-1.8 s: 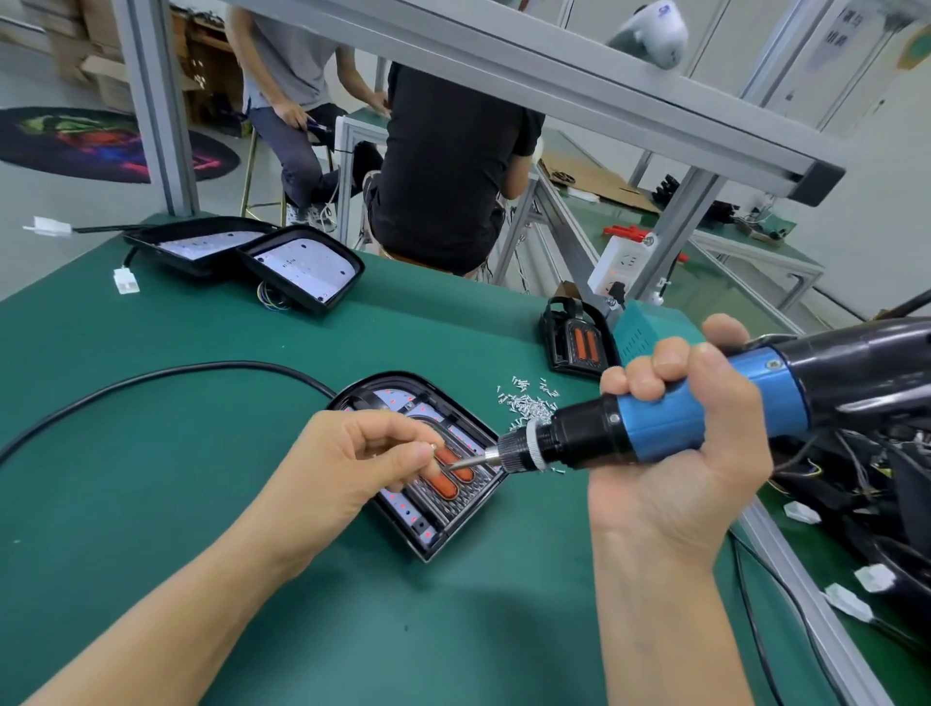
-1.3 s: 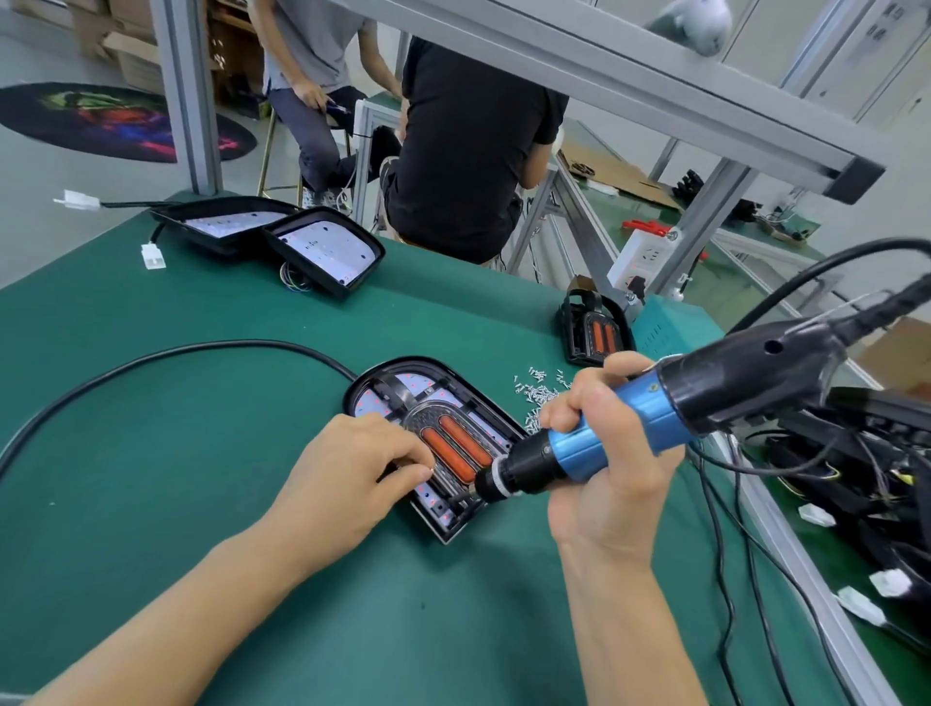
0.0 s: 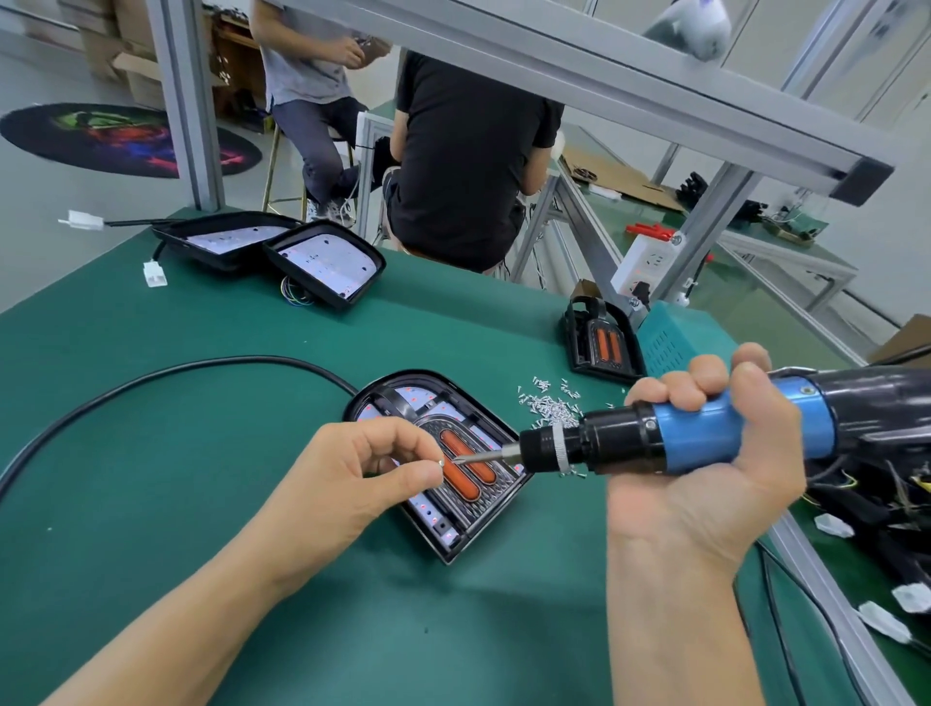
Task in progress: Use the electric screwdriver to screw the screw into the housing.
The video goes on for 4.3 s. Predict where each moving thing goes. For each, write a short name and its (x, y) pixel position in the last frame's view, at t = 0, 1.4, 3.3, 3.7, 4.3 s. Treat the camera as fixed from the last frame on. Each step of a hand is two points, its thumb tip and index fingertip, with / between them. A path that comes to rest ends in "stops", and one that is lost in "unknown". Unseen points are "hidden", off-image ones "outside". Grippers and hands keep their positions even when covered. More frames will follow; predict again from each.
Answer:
blue and black electric screwdriver: (727, 425) (815, 421) (356, 336) (309, 325) (729, 375)
left hand: (460, 481)/(447, 470) (440, 460)/(456, 443) (356, 424)/(362, 428) stops
right hand: (720, 374)/(738, 354) (733, 386)/(751, 368) (458, 330)/(489, 310) (450, 328)/(477, 312) (737, 330)/(739, 342)

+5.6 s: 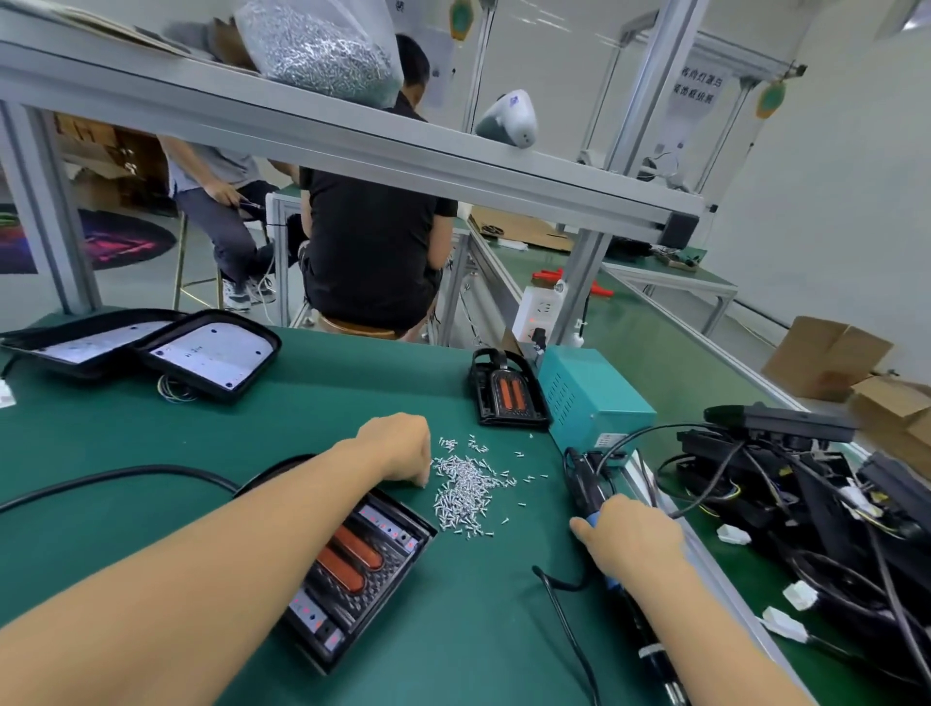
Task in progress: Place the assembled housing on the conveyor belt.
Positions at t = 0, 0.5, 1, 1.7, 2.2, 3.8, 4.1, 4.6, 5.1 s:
black lamp housing with orange-striped insert and cable: (342, 560) (342, 560) (328, 552) (340, 542) (340, 519) (338, 440) (401, 435) (612, 408) (845, 410)
left hand: (417, 478)/(424, 475) (189, 417)/(209, 403) outside outside (49, 401)/(113, 412) (289, 386)/(306, 367) (372, 352)/(416, 375) (597, 424)/(610, 400) (817, 410)/(836, 410)
right hand: (580, 509)/(602, 526) (510, 480)/(547, 446) (322, 564)/(358, 515) (328, 571)/(363, 537) (350, 548)/(378, 500) (375, 438)/(324, 466) (411, 445)/(403, 434) (621, 415)/(621, 408) (898, 409)/(876, 413)

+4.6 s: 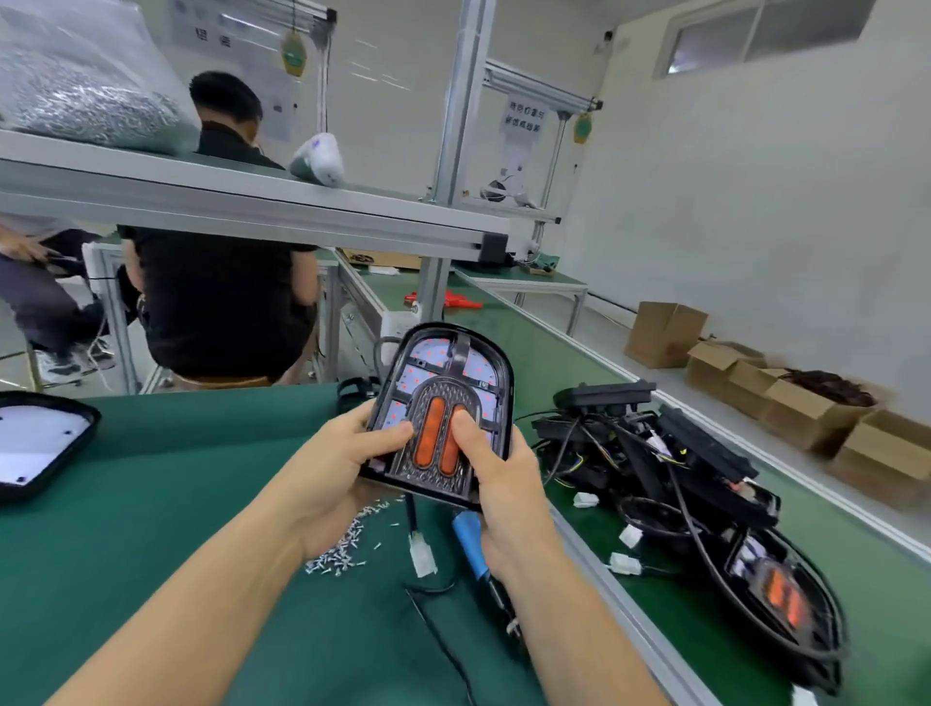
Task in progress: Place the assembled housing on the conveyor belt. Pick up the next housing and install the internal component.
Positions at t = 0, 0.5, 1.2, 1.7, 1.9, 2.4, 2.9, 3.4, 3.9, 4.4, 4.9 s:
black lamp housing with orange-striped insert and cable: (441, 415) (625, 378) (689, 401) (671, 396) (665, 395) (680, 403) (687, 409) (698, 417) (729, 443) stops
left hand: (418, 432)/(435, 408) (600, 382)/(613, 380) (657, 428)/(661, 385) (645, 428)/(657, 373) (613, 433)/(643, 381) (556, 457)/(597, 414) (542, 468)/(585, 433) (508, 466)/(552, 425) (447, 485)/(489, 433) (303, 539)/(341, 457) (119, 596)/(162, 494)
right hand: (446, 419)/(453, 413) (652, 370)/(646, 376) (702, 401)/(718, 401) (681, 378)/(683, 401) (679, 375)/(685, 398) (682, 419)/(691, 387) (681, 431)/(700, 397) (646, 418)/(669, 379) (558, 429)/(578, 384) (356, 505)/(382, 448) (169, 578)/(205, 506)

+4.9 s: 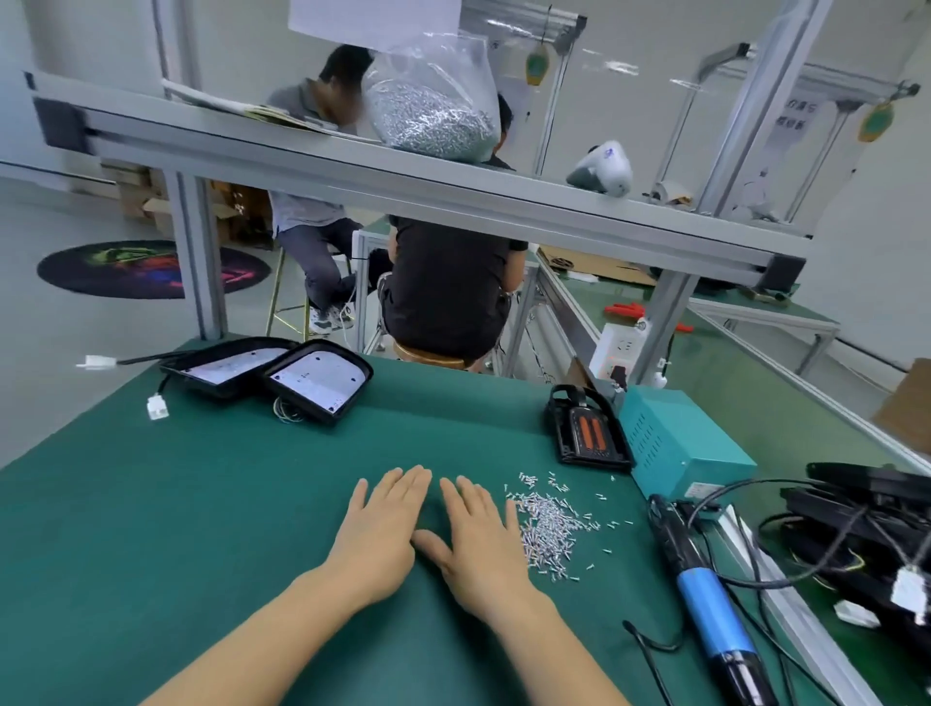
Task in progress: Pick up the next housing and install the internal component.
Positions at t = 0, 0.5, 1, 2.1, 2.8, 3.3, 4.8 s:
black lamp housing with white LED board and cable: (317, 380) (317, 377) (364, 414) (421, 565) (410, 550) (418, 542) (354, 518)
black lamp housing with white LED board and cable: (228, 365) (228, 365) (228, 365) (242, 374) (259, 386) stops
left hand: (386, 525)/(421, 452) (291, 413)/(319, 378) (344, 496)/(365, 481) (257, 426)/(283, 387) (365, 502)/(363, 504) (388, 495)/(405, 475) (312, 494)/(322, 489)
right hand: (418, 525)/(444, 471) (379, 526)/(401, 482) (397, 461)/(429, 437) (456, 528)/(400, 493) (449, 514)/(409, 474) (407, 396)/(398, 451) (425, 361)/(416, 334)

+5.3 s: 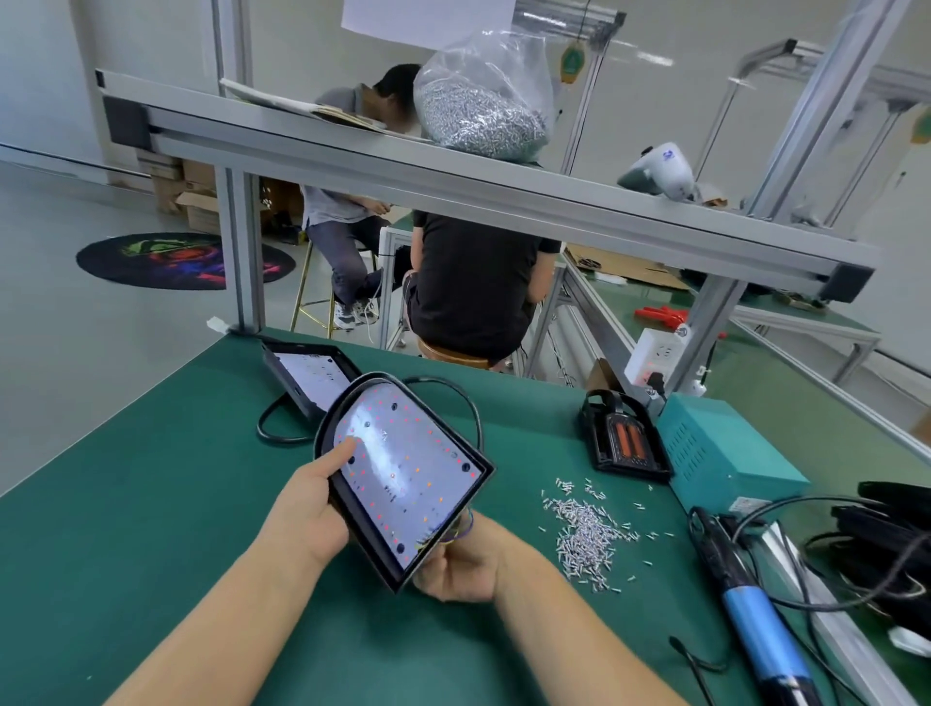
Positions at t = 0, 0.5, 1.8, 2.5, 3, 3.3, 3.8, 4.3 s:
black lamp housing with white LED board and cable: (403, 473) (378, 500) (390, 527) (419, 572) (424, 583) (402, 587) (408, 583) (420, 579)
black insert with two orange strips: (626, 435) (626, 435) (615, 423) (531, 426) (532, 483) (453, 540) (417, 586) (432, 582)
left hand: (361, 444)/(376, 449) (342, 462)/(347, 465) (337, 485)/(341, 482) (346, 476)/(364, 497) (354, 493)/(379, 498) (361, 493)/(402, 500) (364, 493)/(403, 501) (384, 493)/(408, 514)
right hand: (404, 533)/(416, 526) (440, 444)/(443, 429) (588, 449)/(638, 432) (506, 482)/(554, 411) (493, 565)/(558, 459) (416, 657)/(486, 507) outside/(445, 553) (392, 690)/(453, 533)

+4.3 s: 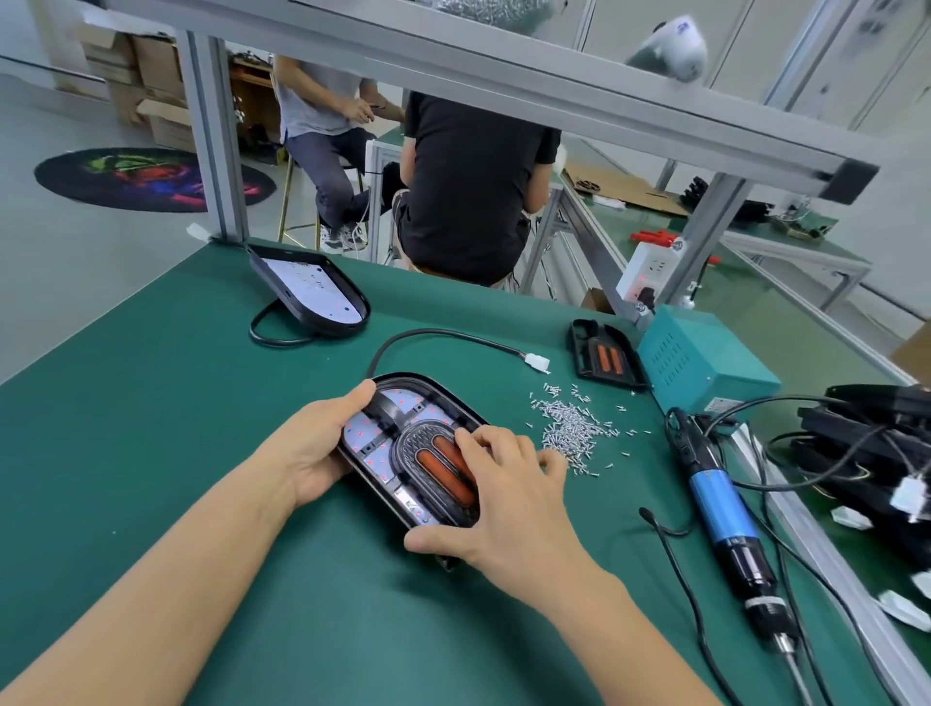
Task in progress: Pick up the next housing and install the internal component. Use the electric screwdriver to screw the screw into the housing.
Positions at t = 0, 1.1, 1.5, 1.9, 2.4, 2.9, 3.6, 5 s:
blue and black electric screwdriver: (722, 507) (723, 503) (722, 503) (719, 503) (718, 500) (803, 395) (735, 306) (584, 312)
small silver screw: hidden hidden hidden hidden hidden (499, 375) (486, 398) (437, 397)
left hand: (379, 385)/(402, 406) (527, 394)/(539, 394) (526, 425)/(534, 419) (524, 408)/(533, 423) (542, 386)/(549, 387) (495, 385)/(502, 375) (478, 414)/(493, 412) (426, 426)/(374, 421)
right hand: (391, 539)/(446, 417) (697, 505)/(727, 489) (689, 499)/(724, 477) (690, 498)/(728, 476) (682, 502)/(713, 479) (760, 365)/(763, 323) (710, 255)/(753, 209) (560, 289)/(608, 249)

